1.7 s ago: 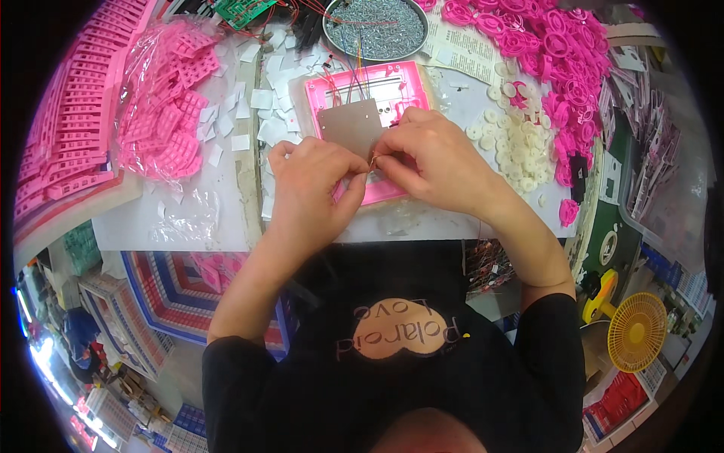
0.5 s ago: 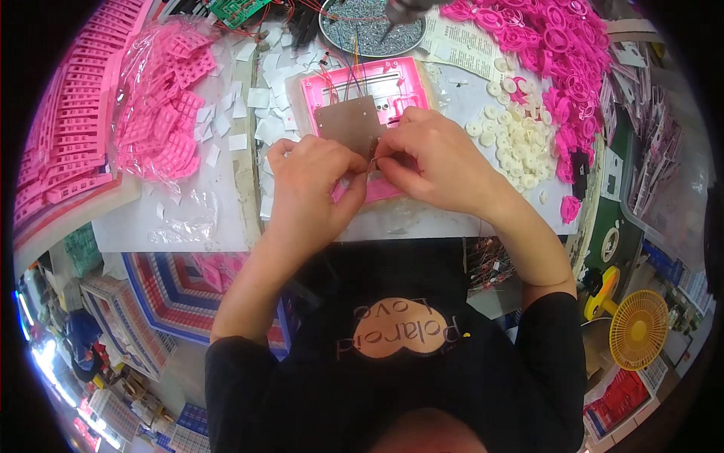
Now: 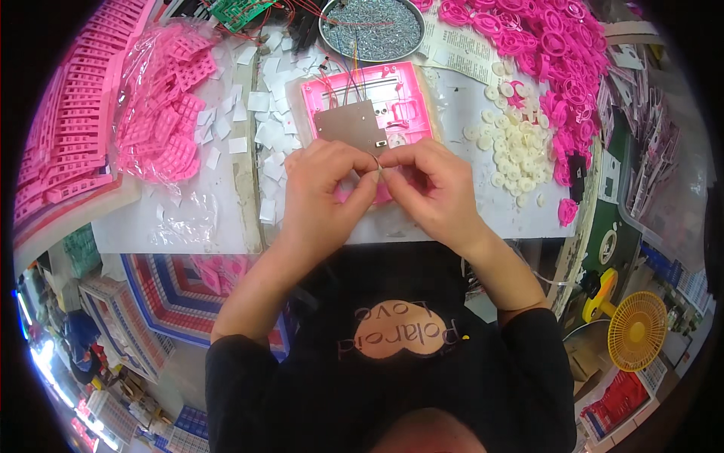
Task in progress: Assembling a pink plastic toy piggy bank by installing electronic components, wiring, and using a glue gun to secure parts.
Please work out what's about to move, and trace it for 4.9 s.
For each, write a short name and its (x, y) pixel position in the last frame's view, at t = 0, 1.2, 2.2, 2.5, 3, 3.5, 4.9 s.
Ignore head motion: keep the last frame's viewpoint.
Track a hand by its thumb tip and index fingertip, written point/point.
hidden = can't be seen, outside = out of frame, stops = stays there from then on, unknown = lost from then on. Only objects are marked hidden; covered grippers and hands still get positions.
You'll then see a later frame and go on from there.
small orange board with red wires: (378, 165) (371, 170) (354, 175) (349, 177) (344, 175) (347, 178) (344, 172)
left hand: (366, 178)/(367, 172) (365, 170)/(363, 170) (352, 174)/(351, 162) (281, 147)/(262, 118) (302, 138)/(297, 141) (339, 154)/(340, 142) (387, 204)/(413, 188)
right hand: (389, 181)/(388, 165) (380, 193)/(374, 182) (382, 201)/(371, 187) (387, 205)/(360, 181) (370, 210)/(353, 180) (372, 200)/(359, 179) (433, 193)/(428, 180)

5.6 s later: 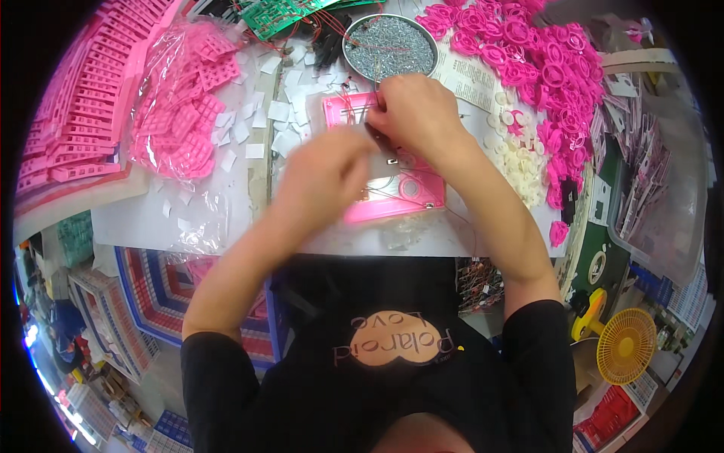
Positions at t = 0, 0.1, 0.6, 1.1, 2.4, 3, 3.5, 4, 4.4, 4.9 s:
left hand: (363, 164)/(374, 149) (336, 116)/(336, 103) (350, 94)/(351, 83) (351, 99)/(342, 93) (373, 113)/(370, 110) (392, 132)/(387, 130) (378, 121)/(376, 117) (378, 122)/(376, 115) (377, 144)/(381, 135) (381, 119)/(376, 112)
right hand: (378, 105)/(390, 101) (379, 105)/(389, 100) (384, 109)/(386, 105) (387, 107)/(387, 106) (402, 151)/(403, 147) (404, 155)/(409, 152) (405, 154)/(410, 153) (404, 157)/(405, 151) (403, 157)/(414, 158) (404, 147)/(405, 136)

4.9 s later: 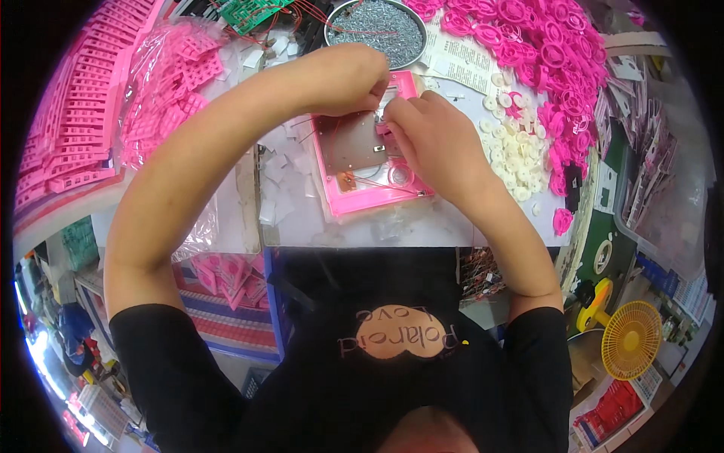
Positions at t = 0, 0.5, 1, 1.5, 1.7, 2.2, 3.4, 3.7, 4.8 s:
left hand: (370, 105)/(365, 98) (372, 99)/(368, 94) (370, 106)/(367, 100) (376, 108)/(376, 101) (375, 103)/(376, 95) (320, 72)/(303, 78) (359, 118)/(355, 113) (350, 118)/(346, 116) (384, 124)/(380, 115)
right hand: (394, 134)/(395, 122) (392, 122)/(396, 115) (406, 130)/(393, 121) (410, 140)/(395, 132) (410, 136)/(393, 126) (405, 142)/(392, 121) (397, 122)/(400, 116) (393, 118)/(400, 114) (424, 123)/(419, 114)

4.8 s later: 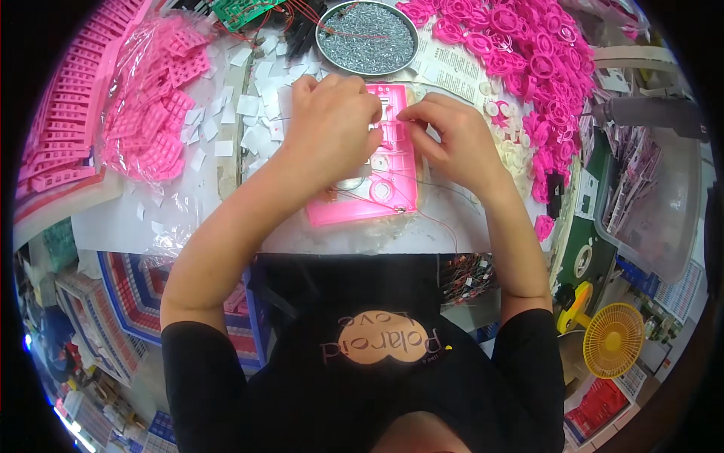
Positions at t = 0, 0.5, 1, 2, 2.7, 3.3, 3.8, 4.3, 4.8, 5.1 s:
left hand: (371, 130)/(367, 120) (369, 128)/(366, 120) (371, 132)/(369, 121) (371, 122)/(368, 117) (369, 134)/(371, 128) (363, 144)/(375, 125) (352, 154)/(364, 138) (331, 152)/(339, 145) (322, 153)/(330, 146) (323, 154)/(331, 147)
right hand: (411, 130)/(406, 121) (394, 131)/(392, 121) (387, 130)/(389, 120) (413, 117)/(411, 103) (403, 135)/(401, 117) (391, 141)/(386, 134) (384, 136)/(379, 130) (382, 129)/(381, 124) (395, 155)/(377, 132) (395, 159)/(372, 141)

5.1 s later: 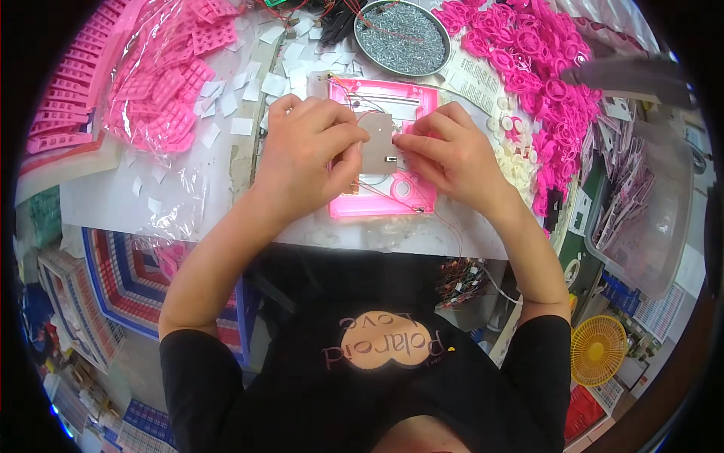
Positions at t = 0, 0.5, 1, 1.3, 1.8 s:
left hand: (350, 145)/(359, 139) (351, 144)/(360, 141) (341, 136)/(350, 132) (326, 82)/(321, 75) (373, 97)/(381, 78)
right hand: (415, 159)/(397, 139) (411, 157)/(403, 141) (412, 154)/(403, 137) (412, 147)/(410, 144) (437, 114)/(429, 101)

